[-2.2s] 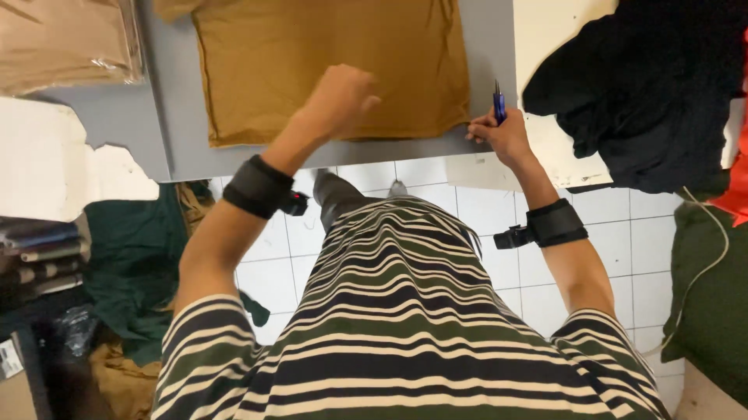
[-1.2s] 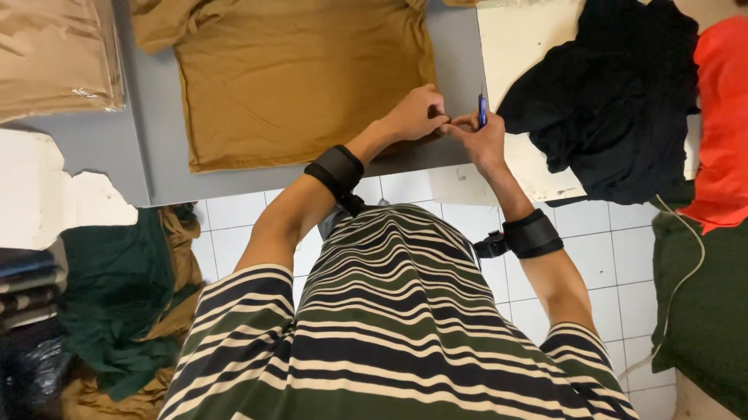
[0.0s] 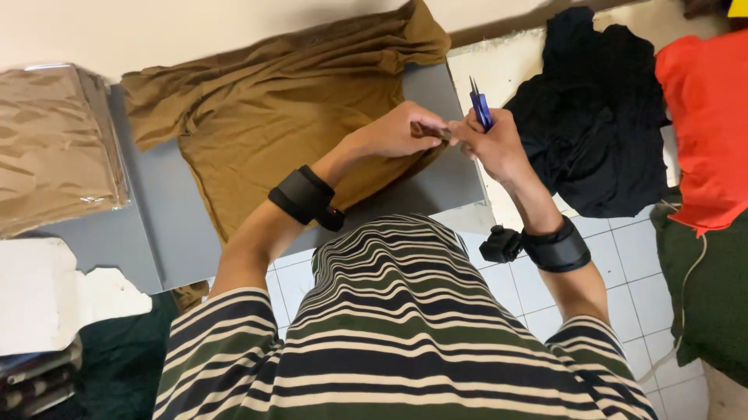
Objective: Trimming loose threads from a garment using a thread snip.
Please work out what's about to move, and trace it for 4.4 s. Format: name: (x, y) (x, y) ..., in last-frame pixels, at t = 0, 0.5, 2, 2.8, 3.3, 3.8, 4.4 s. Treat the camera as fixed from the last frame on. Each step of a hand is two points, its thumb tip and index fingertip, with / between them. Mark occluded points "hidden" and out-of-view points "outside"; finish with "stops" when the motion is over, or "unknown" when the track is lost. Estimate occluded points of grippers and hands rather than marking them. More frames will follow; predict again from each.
mustard brown shirt: (292, 117) (291, 111) (289, 116) (276, 124) (266, 129) (273, 144) (271, 138)
blue thread snip: (480, 107) (492, 92) (461, 142) (461, 141) (482, 128) (422, 158) (449, 120)
left hand: (436, 143)/(448, 138) (433, 119)/(443, 119) (468, 103)/(469, 105) (469, 105)/(471, 109) (369, 158)/(359, 169) (366, 133)/(365, 141) (377, 107)/(377, 118)
right hand: (453, 125)/(482, 134) (460, 114)/(489, 118) (450, 145)/(460, 134) (449, 141)/(460, 127) (478, 135)/(481, 126) (376, 177)/(419, 163) (404, 144)/(437, 139)

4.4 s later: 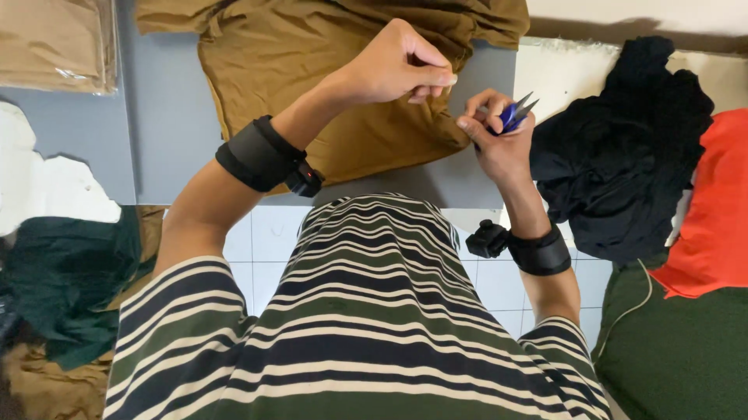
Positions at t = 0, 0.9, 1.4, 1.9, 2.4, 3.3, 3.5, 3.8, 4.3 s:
blue thread snip: (513, 115) (470, 126) (493, 118) (486, 105) (470, 125) (453, 133) (463, 135) (470, 123) (474, 113)
left hand: (453, 74)/(447, 86) (428, 132)/(421, 119) (433, 132)/(426, 122) (436, 126)/(421, 106) (440, 90)/(421, 105) (423, 120)/(419, 93) (423, 116)/(416, 91) (419, 112)/(409, 90) (418, 113)/(409, 88)
right hand: (456, 123)/(491, 131) (432, 143)/(465, 143) (451, 134)/(480, 138) (467, 115)/(475, 121) (450, 131)/(460, 107) (441, 138)/(452, 117) (449, 131)/(456, 119) (451, 128)/(457, 111) (456, 113)/(463, 100)

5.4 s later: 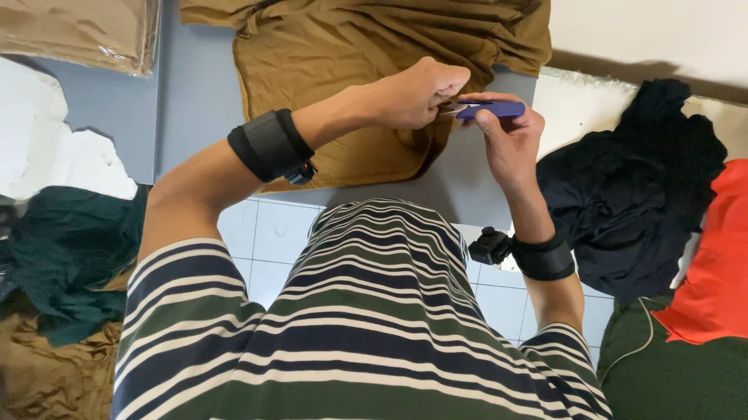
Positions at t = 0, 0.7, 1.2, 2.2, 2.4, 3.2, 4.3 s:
mustard brown shirt: (351, 64) (351, 86) (351, 86) (367, 71) (374, 58) (304, 15) (348, 47)
blue thread snip: (487, 110) (518, 131) (415, 183) (416, 141) (409, 151) (424, 121) (483, 81)
left hand: (435, 102)/(437, 87) (378, 153)/(350, 123) (242, 260)/(219, 254) (404, 97)/(401, 132) (400, 65)/(410, 74) (388, 27)/(403, 44) (417, 32)/(430, 23)
right hand: (479, 112)/(477, 98) (512, 113)/(501, 119) (394, 202)/(396, 174) (408, 136)/(403, 109) (400, 140)/(397, 114) (398, 80)/(405, 57) (451, 53)/(449, 55)

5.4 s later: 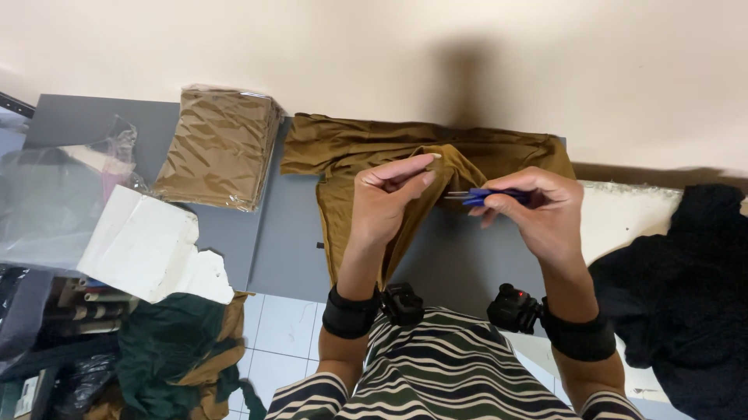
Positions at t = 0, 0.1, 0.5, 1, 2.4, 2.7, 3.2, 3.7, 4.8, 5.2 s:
blue thread snip: (485, 197) (483, 192) (484, 190) (480, 195) (486, 202) (481, 203) (480, 201) (478, 201) (495, 209) (496, 207)
left hand: (427, 180)/(426, 158) (428, 181)/(426, 159) (429, 188)/(429, 167) (435, 191)/(435, 171) (439, 198)/(442, 177) (440, 197)/(443, 180) (437, 194)/(444, 175) (436, 194)/(444, 176) (435, 190)/(437, 169) (447, 195)/(450, 179)
right hand: (491, 195)/(493, 184) (485, 195)/(488, 181) (483, 192)/(483, 174) (473, 200)/(477, 180) (473, 208)/(479, 187) (465, 212)/(477, 186) (462, 208)/(474, 178) (466, 204)/(475, 182) (463, 187)/(470, 185) (465, 187)/(466, 187)

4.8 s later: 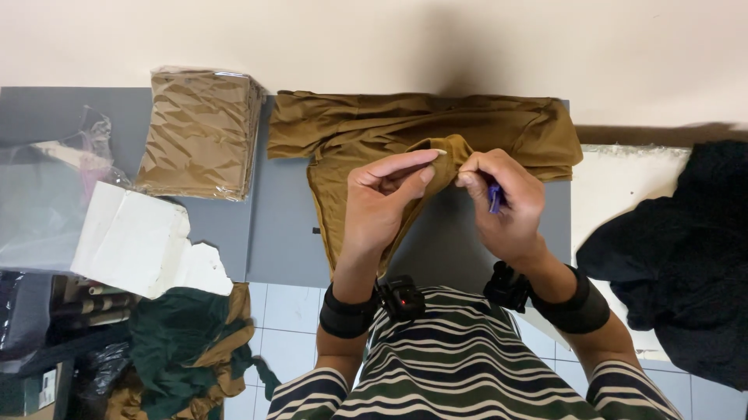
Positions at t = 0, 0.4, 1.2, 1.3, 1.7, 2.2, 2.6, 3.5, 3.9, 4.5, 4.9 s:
mustard brown shirt: (397, 146) (393, 144) (394, 136) (394, 136) (398, 138) (382, 148) (419, 170) (457, 171) (456, 164) stops
blue thread snip: (494, 196) (496, 193) (477, 173) (474, 173) (464, 176) (503, 177) (569, 208) (465, 246) (478, 237) (509, 218) (517, 210)
left hand: (428, 174)/(430, 152) (441, 181)/(444, 163) (423, 172)/(418, 146) (424, 175)/(420, 150) (431, 182)/(427, 153) (447, 188)/(450, 154) (358, 185)/(360, 170) (369, 254)/(368, 247) (366, 228)/(367, 227) (354, 207)/(357, 203) (353, 205)/(359, 199)
right hand: (458, 172)/(466, 170) (461, 172)/(462, 172) (461, 181)/(465, 149) (458, 180)/(465, 151) (448, 185)/(460, 155) (480, 181)/(500, 149) (537, 185)/(531, 179) (455, 253)/(458, 233) (464, 238)/(478, 239) (474, 238)/(502, 231) (478, 218)/(506, 223)

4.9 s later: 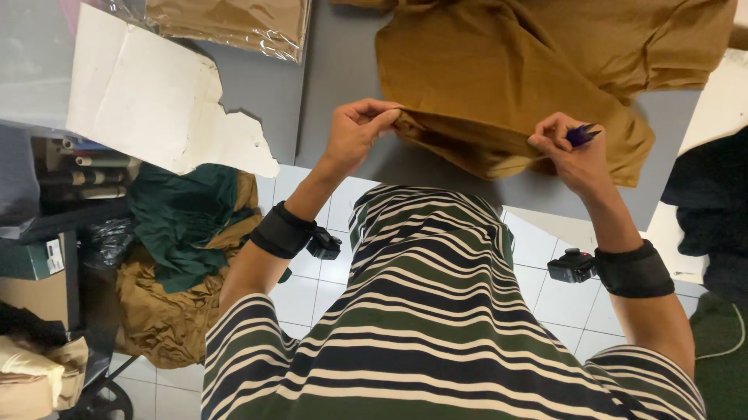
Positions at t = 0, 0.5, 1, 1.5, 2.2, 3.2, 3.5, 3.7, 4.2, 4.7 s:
mustard brown shirt: (520, 70) (518, 69) (516, 67) (520, 67) (525, 65) (515, 59) (510, 66) (497, 94) (498, 94) (505, 93)
blue thread snip: (582, 135) (608, 122) (485, 182) (499, 154) (573, 118) (535, 156) (550, 157) (529, 203) (590, 124) (649, 14)
left hand: (392, 113)/(398, 107) (406, 126)/(411, 127) (411, 105)/(408, 110) (422, 88)/(432, 84) (428, 103)/(423, 111) (402, 141)/(399, 119) (364, 144)/(374, 137) (339, 187)/(353, 186) (385, 128)/(389, 119) (396, 125)/(398, 109)
right hand: (532, 142)/(564, 150) (559, 111)/(585, 133) (455, 190)/(488, 181) (473, 155)/(499, 159) (529, 121)/(555, 132) (525, 166)/(542, 147) (555, 162)/(556, 149) (529, 218)/(534, 211) (574, 124)/(578, 140) (646, 26)/(666, 5)

